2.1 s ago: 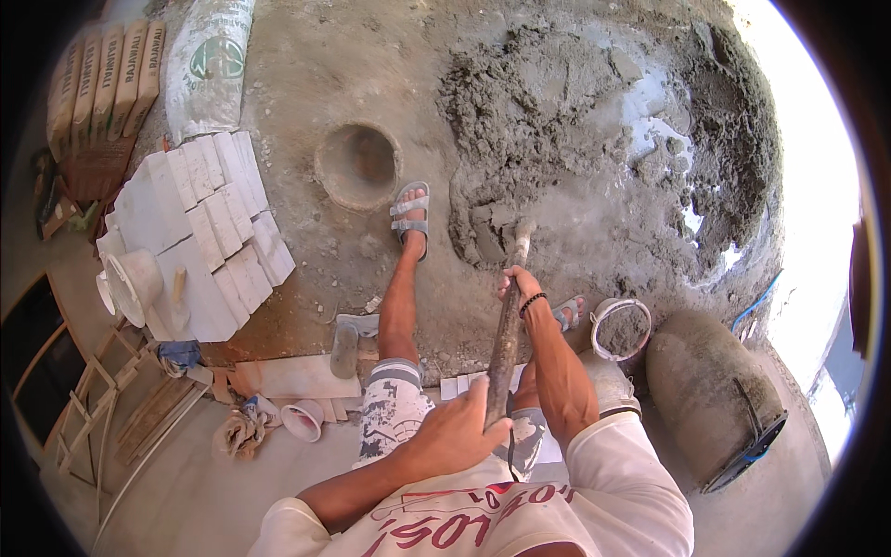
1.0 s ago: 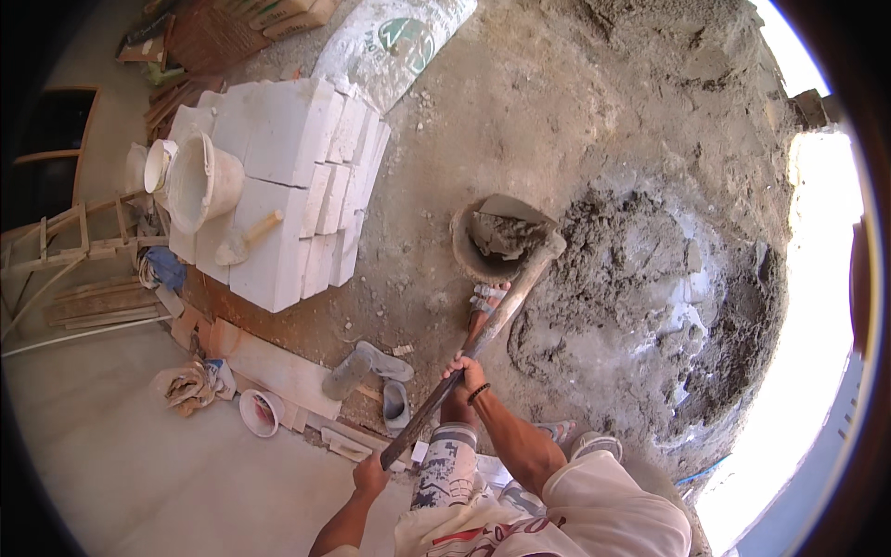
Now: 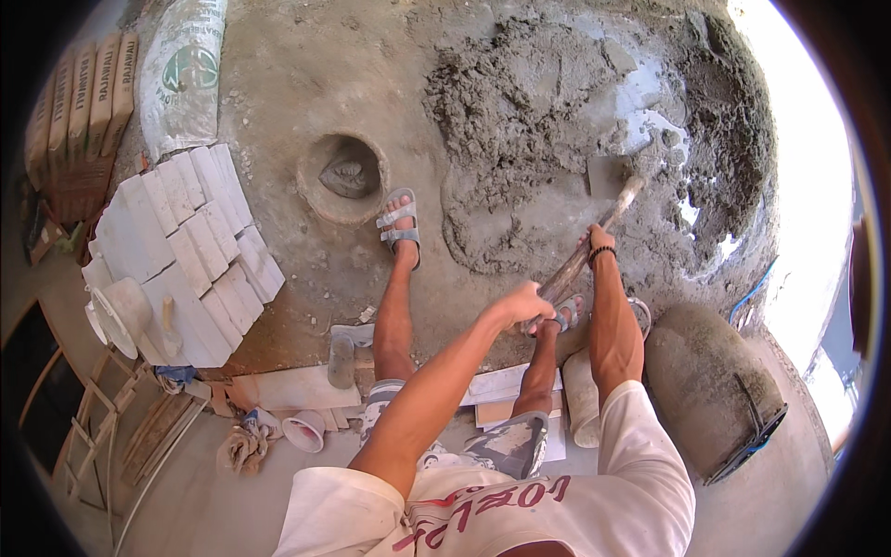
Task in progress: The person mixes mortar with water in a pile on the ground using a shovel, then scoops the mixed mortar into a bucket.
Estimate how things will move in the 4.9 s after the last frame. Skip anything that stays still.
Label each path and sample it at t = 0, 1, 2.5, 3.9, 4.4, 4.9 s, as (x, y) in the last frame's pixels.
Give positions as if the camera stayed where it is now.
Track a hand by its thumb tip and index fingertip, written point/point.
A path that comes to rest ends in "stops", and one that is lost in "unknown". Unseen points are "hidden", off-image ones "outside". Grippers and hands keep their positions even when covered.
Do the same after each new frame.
long wooden-handled hoe: (592, 244) (537, 282) (381, 278) (524, 298) (522, 327) (525, 330)
left hand: (550, 316)/(544, 311) (546, 407)/(531, 404) (360, 449)/(351, 443) (475, 385)/(461, 368) (522, 429)/(504, 388) (496, 470)/(498, 429)
right hand: (589, 225)/(587, 230) (517, 274)/(514, 278) (354, 313)/(356, 305) (519, 278)/(512, 283) (507, 290)/(504, 294) (530, 280)/(531, 286)

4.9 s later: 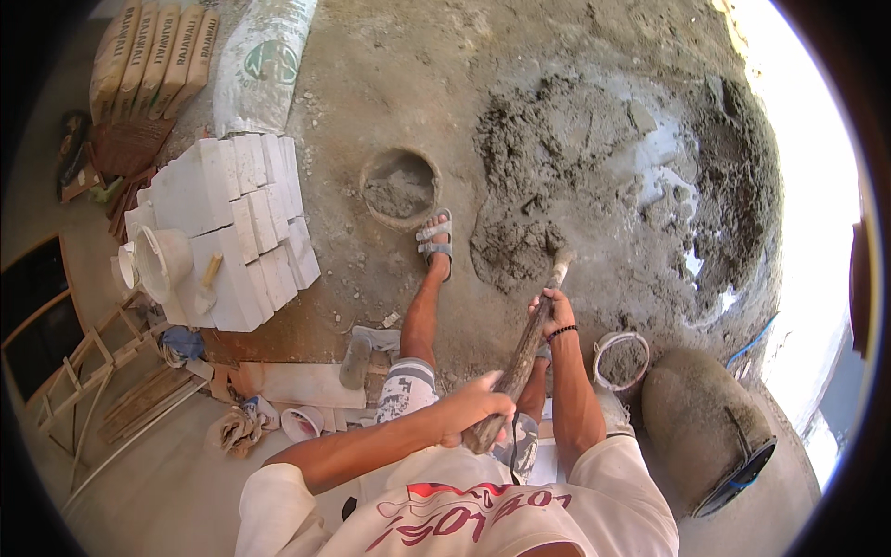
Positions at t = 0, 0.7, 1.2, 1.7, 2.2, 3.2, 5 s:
long wooden-handled hoe: (540, 317) (406, 270) (414, 270) (546, 257) (507, 247) (546, 300) (415, 260)
left hand: (514, 408)/(515, 385) (338, 434)/(330, 422) (305, 422)/(300, 415) (460, 342)/(454, 328) (473, 362)/(462, 356) (547, 359)/(546, 362) (371, 407)/(365, 396)
right hand: (546, 289)/(546, 295) (368, 306)/(377, 295) (372, 308)/(374, 298) (550, 247)/(549, 249) (499, 261)/(497, 270) (541, 284)/(539, 285) (385, 285)/(398, 275)

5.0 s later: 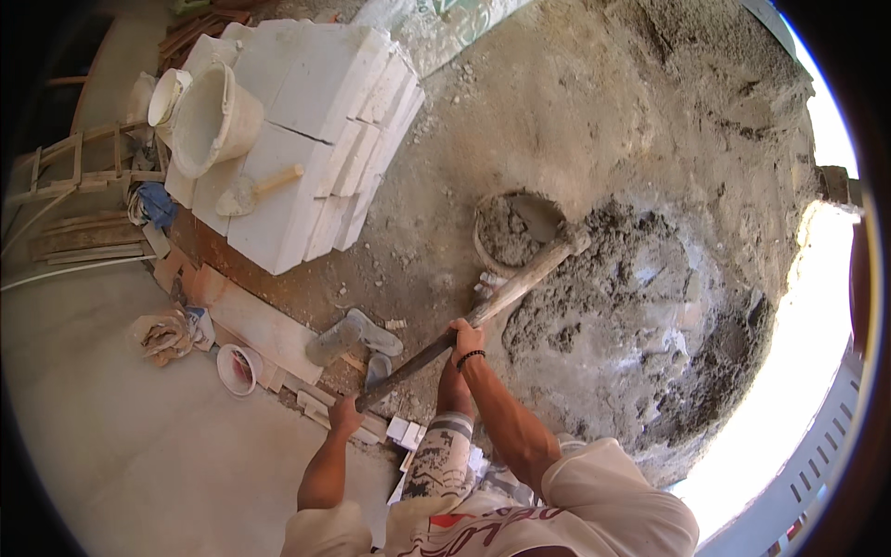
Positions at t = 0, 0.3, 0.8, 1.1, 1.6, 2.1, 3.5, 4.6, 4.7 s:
long wooden-handled hoe: (490, 308) (577, 344) (566, 296) (545, 273) (533, 285) (534, 340) (644, 379) stops
white-rimmed bucket of mortar: (578, 458) (578, 458) (578, 458) (578, 458) (578, 458) (578, 458) (571, 465) (569, 410) (569, 394)
left hand: (360, 414)/(357, 399) (397, 401)/(395, 391) (434, 431)/(421, 410) (443, 441)/(424, 419) (420, 441)/(407, 422) (376, 441)/(372, 424) (659, 407)/(650, 399) (454, 358)/(447, 362) (443, 356)/(433, 362)
right hand: (457, 319)/(466, 312) (548, 346)/(551, 345) (562, 290)/(561, 297) (533, 273)/(535, 281) (512, 297)/(513, 302) (506, 353)/(508, 349) (548, 450)/(553, 442) (585, 432)/(583, 435) (587, 421)/(585, 422)

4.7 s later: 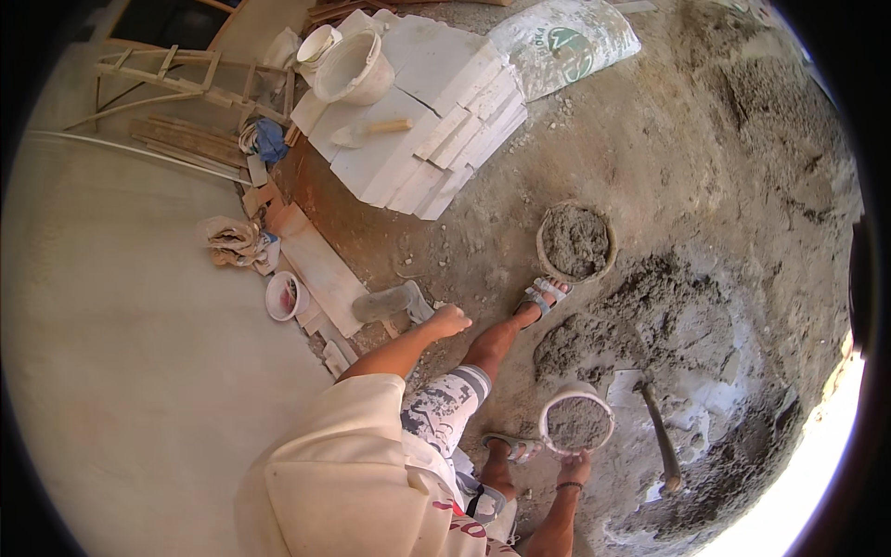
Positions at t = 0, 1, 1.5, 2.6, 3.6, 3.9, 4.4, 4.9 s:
grey cement-coated bucket: (576, 242) (554, 240) (484, 240) (374, 399) (386, 317) (409, 266) (445, 213) (510, 113)
white-rimmed bucket of mortar: (576, 421) (549, 439) (592, 437) hidden (594, 472) (631, 415) (692, 289) (752, 165)
left hand: (470, 320)/(460, 325) (562, 242)/(562, 250) (465, 237)/(464, 244) (345, 388)/(353, 390) (365, 315)/(364, 321) (382, 273)/(378, 280) (417, 217)/(415, 222) (475, 125)/(475, 124)
right hand: (585, 450)/(582, 452) (566, 475)/(567, 471) (581, 472)/(588, 470) (593, 479)/(594, 482) (603, 508)/(594, 514) (636, 470)/(625, 476) (724, 346)/(718, 349) (784, 210)/(783, 206)

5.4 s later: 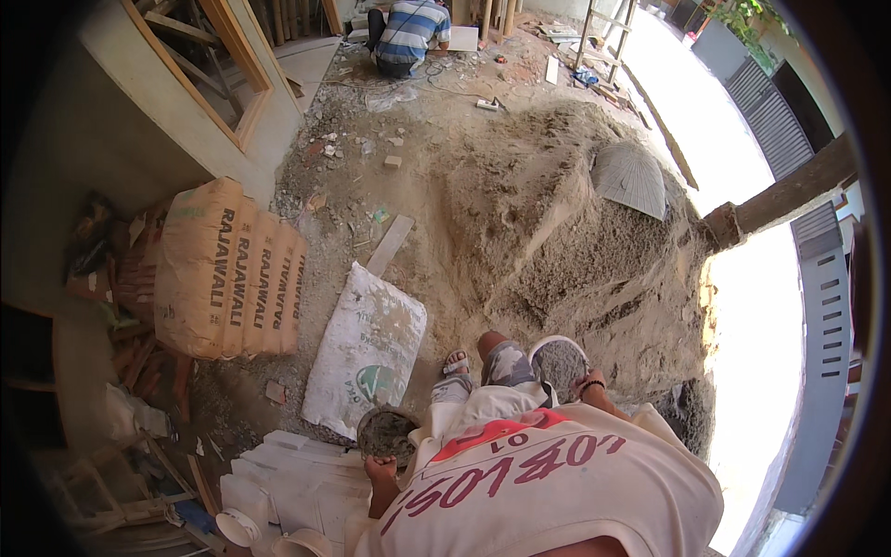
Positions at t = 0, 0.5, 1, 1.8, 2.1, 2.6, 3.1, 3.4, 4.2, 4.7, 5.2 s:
grey cement-coated bucket: (388, 436) (343, 344) (323, 250) (301, 156) (304, 136) (311, 105) (300, 100) (295, 91) (314, 49) (290, 40) (247, 50)
white-rimmed bucket of mortar: (558, 366) (516, 280) (487, 192) (439, 96) (428, 76) (392, 36) (336, 6) outside outside (294, 2) (259, 20)
left hand: (365, 454)/(373, 462) (319, 359)/(323, 360) (305, 266)/(309, 272) (285, 169)/(286, 166) (289, 147)/(290, 142) (300, 116)/(304, 108) (293, 107)/(297, 100) (292, 97)/(296, 91) (315, 48)/(317, 44) (290, 41)/(293, 36) (246, 53)/(247, 49)
right hand: (589, 369)/(587, 374) (551, 281)/(546, 280) (521, 194)/(516, 193) (467, 87)/(463, 84) (451, 66)/(448, 65) (405, 24)/(405, 26) outside outside outside outside (260, 12)/(261, 12)

